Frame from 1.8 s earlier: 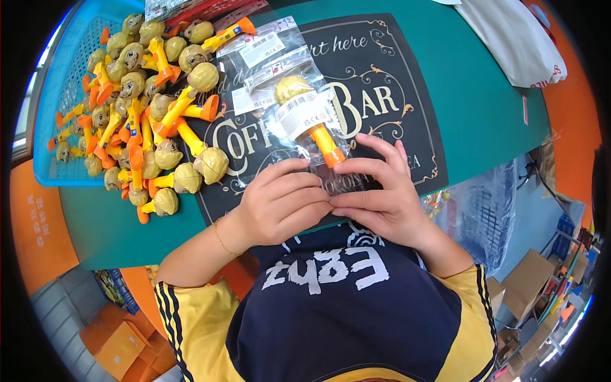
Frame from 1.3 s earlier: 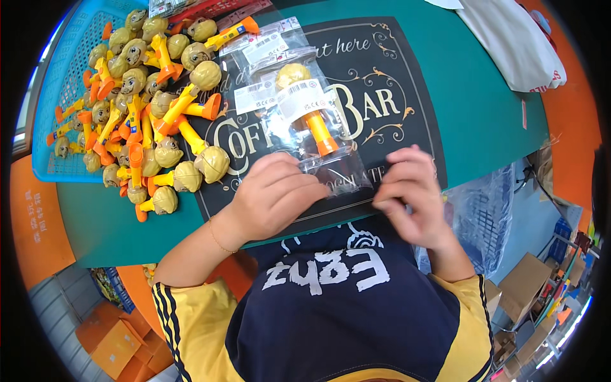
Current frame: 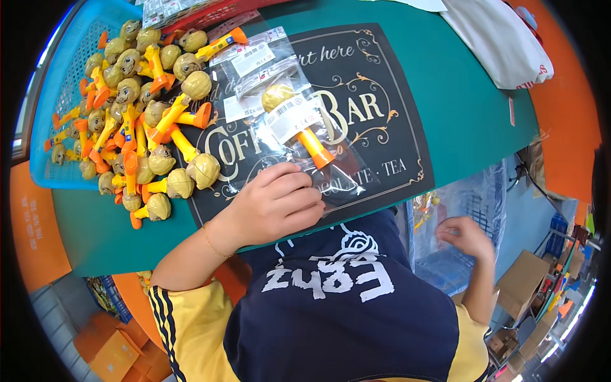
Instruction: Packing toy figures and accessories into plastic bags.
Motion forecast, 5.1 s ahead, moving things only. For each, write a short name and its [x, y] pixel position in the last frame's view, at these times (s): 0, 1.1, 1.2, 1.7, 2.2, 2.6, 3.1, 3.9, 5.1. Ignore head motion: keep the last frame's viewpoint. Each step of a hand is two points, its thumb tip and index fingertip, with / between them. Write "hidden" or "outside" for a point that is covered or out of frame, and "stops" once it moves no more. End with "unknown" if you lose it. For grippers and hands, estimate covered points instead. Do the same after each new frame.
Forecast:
clear bag containing a yellow toy figure: [297, 124] [286, 137] [288, 140] [284, 158] [283, 164] [280, 160] [279, 167] [279, 173] [290, 170]
left hand: [308, 211]/[312, 208] [290, 219]/[290, 220] [289, 225]/[288, 226] [278, 241]/[281, 241] [253, 216]/[266, 203] [244, 195]/[244, 190] [269, 225]/[246, 190] [253, 233]/[249, 227] [282, 249]/[291, 243]
right hand: [439, 242]/[439, 233] [352, 188]/[335, 184] [348, 194]/[331, 196] [347, 218]/[328, 211] [346, 224]/[327, 219] [346, 216]/[329, 212] [342, 226]/[325, 222] [343, 235]/[331, 233] [353, 227]/[345, 223]

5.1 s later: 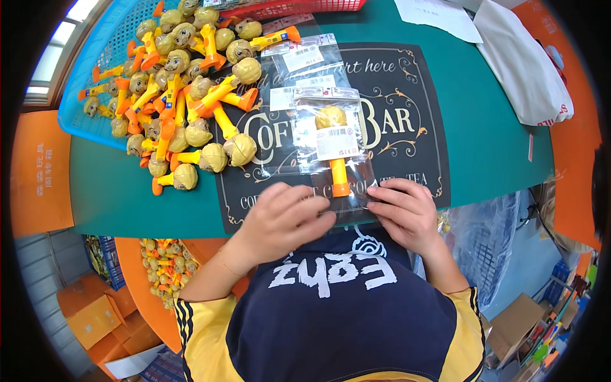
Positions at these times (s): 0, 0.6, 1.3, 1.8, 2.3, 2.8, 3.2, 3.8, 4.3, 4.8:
clear bag containing a yellow toy figure: [336, 150] [339, 154] [357, 160] [389, 153] [398, 154] [401, 157] [403, 158] [448, 208] [407, 216] [387, 211]
left hand: [315, 218]/[326, 212] [326, 223]/[334, 215] [321, 221]/[320, 228] [361, 212]/[374, 207] [376, 219]/[387, 212] [384, 220]/[394, 214] [379, 221]/[386, 213] [424, 229]/[429, 221] [369, 188]/[368, 172] [347, 197]/[349, 168]
right hand: [379, 211]/[374, 205] [377, 217]/[371, 210] [378, 233]/[388, 234] [404, 221]/[416, 206] [421, 206]/[421, 196] [420, 221]/[416, 213] [419, 220]/[421, 212] [475, 228]/[482, 207] [422, 223]/[424, 184] [420, 200]/[422, 188]

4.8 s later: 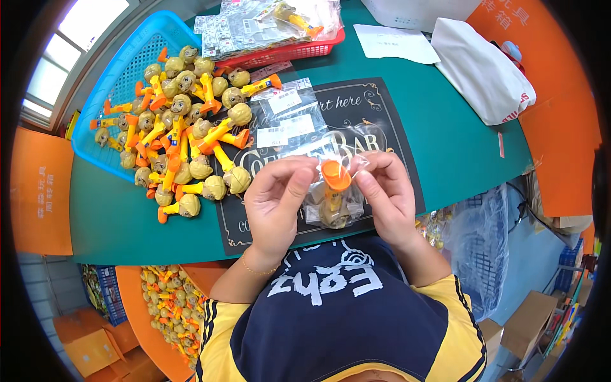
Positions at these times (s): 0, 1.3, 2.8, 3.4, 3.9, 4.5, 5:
clear bag containing a yellow toy figure: [334, 187] [328, 177] [325, 187] [326, 186] [353, 183] [360, 181] [356, 174]
left hand: [305, 178]/[306, 162] [313, 223]/[313, 216] [315, 218]/[313, 222] [316, 219]/[310, 224] [325, 200]/[309, 170] [343, 204]/[343, 189] [332, 195]/[337, 177]
right hand: [359, 179]/[357, 170] [350, 214]/[347, 209] [347, 203]/[353, 203] [353, 201]/[352, 184] [367, 199]/[367, 194] [380, 201]/[384, 192] [353, 211]/[340, 204]

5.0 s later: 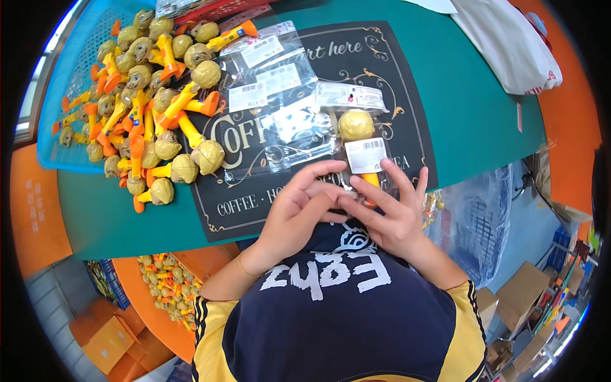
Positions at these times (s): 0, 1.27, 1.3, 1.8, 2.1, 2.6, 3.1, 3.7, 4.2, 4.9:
clear bag containing a yellow toy figure: [364, 151] [508, 143] stops
yellow toy figure with gold head and orange base: [196, 140] [301, 181] [301, 180] [373, 118] [396, 102] [332, 131] [355, 159] [343, 150] [345, 149] [323, 155]
left hand: [332, 195]/[340, 165] [234, 219]/[234, 185] [230, 214]/[231, 175] [272, 111]/[269, 91] [301, 153]/[294, 134] [291, 145]/[287, 130] [284, 136]/[282, 129] [283, 136]/[280, 129] [281, 145]/[280, 140] [287, 147]/[285, 138]
right hand: [360, 209]/[344, 201] [317, 192]/[307, 163] [315, 195]/[307, 163] [403, 131]/[391, 117] [407, 127]/[399, 121] [346, 148]/[346, 140] [371, 169]/[376, 158] [344, 175]/[354, 162] [346, 167]/[351, 154] [325, 175]/[327, 161]

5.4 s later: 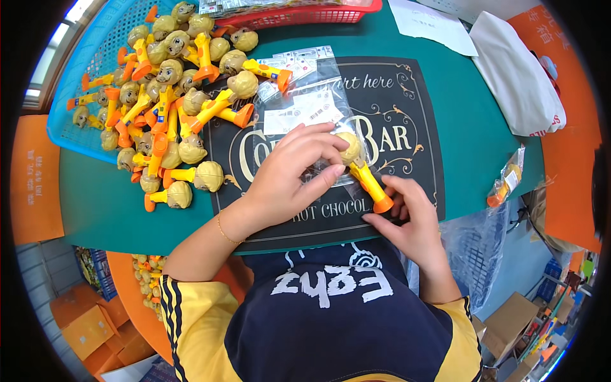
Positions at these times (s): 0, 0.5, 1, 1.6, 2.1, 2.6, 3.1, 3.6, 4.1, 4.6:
yellow toy figure with gold head and orange base: [360, 169] [351, 164] [350, 154] [328, 161] [305, 185] [302, 185] [339, 162] [348, 143] [346, 142] [342, 143]
clear plastic bag with barcode label: [323, 122] [322, 123] [320, 124] [317, 151] [294, 181] [292, 183] [331, 157] [346, 141] [343, 140] [340, 141]
left hand: [340, 173]/[337, 166] [338, 172]/[343, 163] [331, 186]/[348, 180] [344, 229]/[353, 230] [338, 245]/[347, 244] [337, 255]/[347, 252] [340, 243]/[350, 242] [339, 228]/[346, 226] [343, 231]/[352, 227] [346, 231]/[353, 228]
right hand: [372, 215]/[384, 182] [373, 206]/[386, 182] [381, 199]/[392, 176] [376, 201]/[378, 183] [366, 204]/[363, 185] [353, 211]/[351, 200] [378, 197]/[381, 195] [381, 190]/[395, 197] [376, 203]/[385, 182] [371, 188]/[377, 172]

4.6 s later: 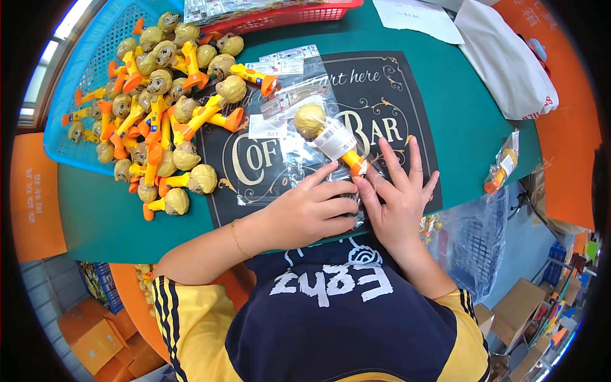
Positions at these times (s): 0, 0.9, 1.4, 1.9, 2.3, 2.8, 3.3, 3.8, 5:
yellow toy figure with gold head and orange base: [331, 140] [323, 131] [318, 132] [392, 158] [392, 158] [400, 162] [405, 168] [420, 173] [392, 168]
clear plastic bag with barcode label: [329, 138] [322, 132] [316, 133] [392, 156] [392, 156] [401, 158] [407, 165] [421, 167] [393, 164]
left hand: [340, 227]/[347, 224] [325, 211]/[333, 203] [322, 209]/[329, 201] [334, 210]/[342, 204] [359, 223]/[366, 217] [376, 218]/[393, 213] [383, 218]/[391, 212] [411, 213]/[417, 213] [388, 202]/[383, 211]
right hand: [362, 183]/[367, 166] [349, 213]/[346, 204] [350, 218]/[351, 213] [448, 256]/[449, 254] [423, 230]/[422, 220] [410, 225]/[409, 218] [420, 225]/[422, 218] [452, 223]/[455, 215] [423, 201]/[429, 210]

